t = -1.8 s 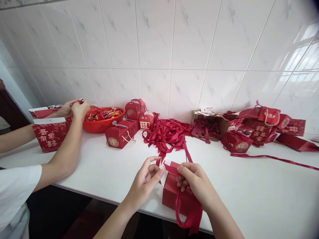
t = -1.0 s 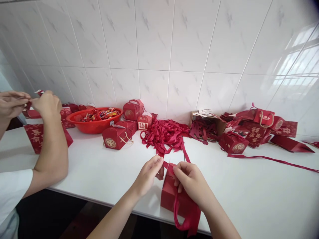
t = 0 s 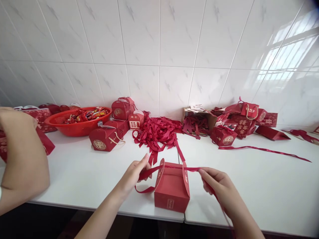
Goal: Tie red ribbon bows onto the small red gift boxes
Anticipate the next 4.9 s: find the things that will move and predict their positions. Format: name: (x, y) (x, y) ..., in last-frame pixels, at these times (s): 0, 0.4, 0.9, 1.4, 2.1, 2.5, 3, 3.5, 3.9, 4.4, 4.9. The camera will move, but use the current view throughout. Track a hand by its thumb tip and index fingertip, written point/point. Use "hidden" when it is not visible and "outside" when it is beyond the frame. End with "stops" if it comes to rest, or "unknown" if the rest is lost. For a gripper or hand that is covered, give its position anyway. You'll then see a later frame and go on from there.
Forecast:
red satin ribbon: (173, 167) (173, 167) (173, 171) (175, 176) (174, 173) (175, 173) (174, 173) (174, 169) (175, 169) (188, 165) (178, 142)
left hand: (151, 156)/(149, 177) (157, 162)/(150, 167) (148, 168)/(144, 180) (146, 186)/(148, 192) (132, 183)/(127, 186) (150, 207)/(156, 194) (149, 179)/(154, 176) (132, 163)/(134, 157) (142, 135)/(142, 131) (162, 121)/(164, 119) (178, 130)/(175, 142)
right hand: (198, 170)/(194, 175) (201, 166)/(205, 178) (197, 168)/(206, 181) (194, 173)/(200, 185) (207, 183)/(209, 182) (193, 198)/(187, 198) (210, 182)/(205, 183) (217, 171)/(214, 169) (215, 141)/(210, 136) (200, 120)/(193, 121) (180, 134)/(177, 138)

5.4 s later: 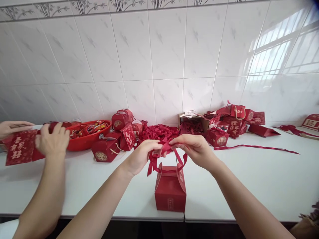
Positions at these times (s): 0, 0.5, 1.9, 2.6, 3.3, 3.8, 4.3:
red gift box with gold characters: (170, 190) (170, 190) (173, 188) (176, 197) (176, 191) (178, 193) (195, 203)
red satin ribbon: (167, 147) (169, 148) (171, 175) (172, 175) (174, 177) (176, 180) (191, 186)
left hand: (163, 144)/(162, 156) (147, 149)/(146, 153) (157, 182)/(153, 189) (167, 177)/(176, 179) (158, 173)/(161, 178) (164, 176)/(161, 181) (156, 175)/(159, 165)
right hand: (178, 144)/(169, 145) (194, 147)/(188, 146) (192, 176)/(194, 186) (175, 181)/(175, 184) (189, 180)/(191, 183) (196, 178)/(197, 175) (203, 209)/(197, 167)

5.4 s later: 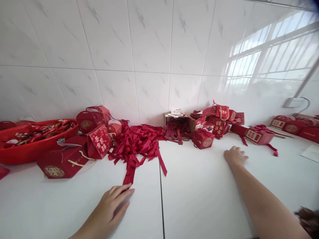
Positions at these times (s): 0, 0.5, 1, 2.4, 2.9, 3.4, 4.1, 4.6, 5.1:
red gift box with rope handle: (63, 160) (63, 160) (63, 160) (63, 163) (70, 185) (146, 194) (146, 194) (146, 194) (149, 194)
long red satin ribbon: (244, 141) (242, 139) (233, 141) hidden hidden outside outside outside outside
right hand: (228, 148)/(233, 147) (230, 141)/(242, 140) (215, 145)/(225, 144) unknown

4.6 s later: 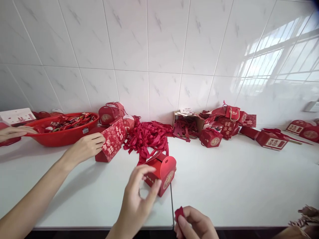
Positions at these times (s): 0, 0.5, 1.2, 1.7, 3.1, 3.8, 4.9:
red gift box with rope handle: (161, 173) (161, 178) (163, 205) (161, 207) (162, 207) (162, 220) (165, 212)
long red satin ribbon: (178, 219) (185, 214) (181, 215) (173, 205) (179, 215) (156, 187) (177, 215)
left hand: (158, 181)/(155, 172) (155, 171)/(150, 159) (160, 197)/(170, 191) (160, 191)/(166, 194) (147, 181)/(154, 173) (148, 180)/(156, 187) (152, 189)/(150, 183)

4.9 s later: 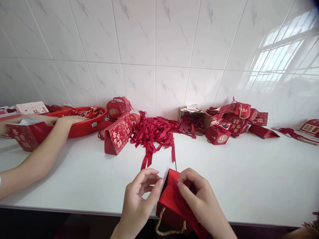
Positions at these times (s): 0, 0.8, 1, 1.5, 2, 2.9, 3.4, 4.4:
red gift box with rope handle: (174, 202) (177, 209) (178, 203) (177, 199) (173, 193) stops
long red satin ribbon: (185, 206) (166, 179) (178, 183) (179, 189) (174, 181) (174, 184) (175, 180) (178, 179)
left hand: (161, 180)/(159, 175) (164, 172)/(164, 185) (155, 171)/(154, 181) (166, 179)/(164, 179) (152, 169)/(141, 185) (157, 176)/(150, 187) (154, 190)/(158, 183) (153, 121)/(156, 119)
right hand: (180, 184)/(182, 192) (170, 180)/(170, 188) (187, 174)/(182, 171) (191, 193)/(193, 199) (203, 180)/(202, 179) (196, 183)/(204, 195) (194, 201)/(188, 202) (210, 135)/(206, 130)

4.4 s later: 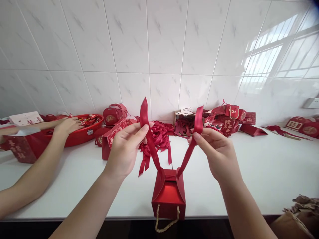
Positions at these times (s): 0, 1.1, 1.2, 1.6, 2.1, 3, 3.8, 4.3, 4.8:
red gift box with rope handle: (169, 195) (169, 195) (169, 195) (169, 195) (169, 195) (173, 193) (177, 197) stops
long red satin ribbon: (170, 177) (170, 142) (167, 145) (169, 145) (170, 179) (173, 178) (174, 176) (174, 179) (176, 181)
left hand: (147, 127)/(149, 125) (167, 142)/(170, 152) (161, 141)/(163, 156) (161, 149)/(165, 155) (127, 177)/(123, 178) (160, 172)/(155, 177) (167, 178)/(176, 175) (169, 180)/(184, 180) (166, 176)/(170, 183)
right hand: (196, 136)/(193, 132) (179, 138)/(170, 138) (179, 145)/(170, 145) (187, 148)/(178, 142) (224, 179)/(223, 174) (188, 174)/(195, 174) (176, 176)/(175, 183) (181, 184)/(179, 184) (185, 186)/(185, 188)

